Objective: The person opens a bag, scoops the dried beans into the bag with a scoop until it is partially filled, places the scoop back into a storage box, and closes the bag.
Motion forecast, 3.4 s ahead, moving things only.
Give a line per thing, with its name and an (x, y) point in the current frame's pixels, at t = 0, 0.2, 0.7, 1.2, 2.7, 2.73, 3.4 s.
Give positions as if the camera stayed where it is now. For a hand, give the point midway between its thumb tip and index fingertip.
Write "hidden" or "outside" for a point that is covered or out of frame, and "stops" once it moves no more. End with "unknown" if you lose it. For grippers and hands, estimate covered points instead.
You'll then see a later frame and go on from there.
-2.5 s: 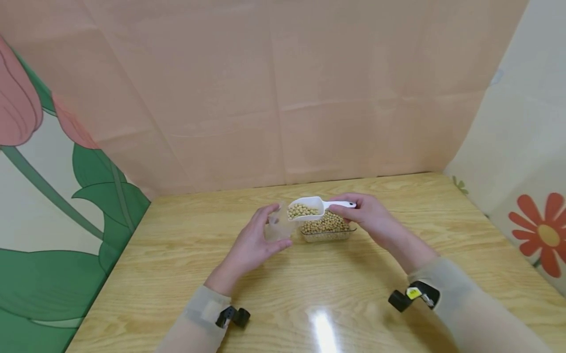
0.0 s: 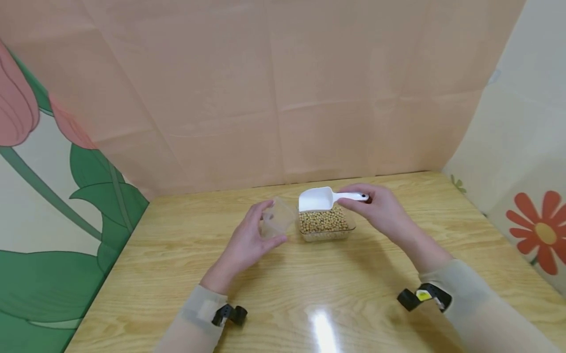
white plastic scoop: (324, 199) (327, 199) (340, 205) (345, 208) (337, 216) (337, 215) (332, 217)
right hand: (348, 199) (352, 199) (364, 205) (367, 207) (357, 214) (356, 215) (349, 217)

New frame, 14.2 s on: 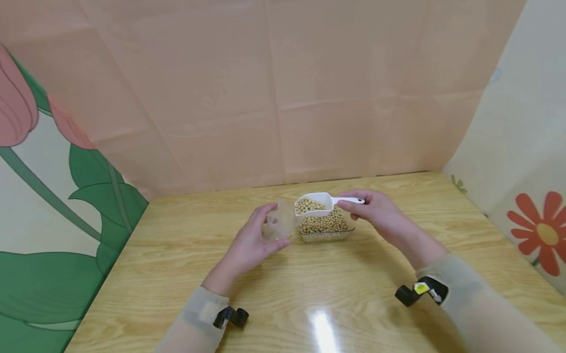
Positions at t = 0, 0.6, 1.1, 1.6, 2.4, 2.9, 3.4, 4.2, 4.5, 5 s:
white plastic scoop: (323, 203) (308, 206) (305, 205) (304, 202) (324, 194) (339, 204) (345, 212) (339, 216) (336, 218) (331, 220)
right hand: (347, 202) (330, 203) (326, 203) (327, 201) (349, 193) (362, 202) (366, 209) (358, 213) (354, 216) (348, 219)

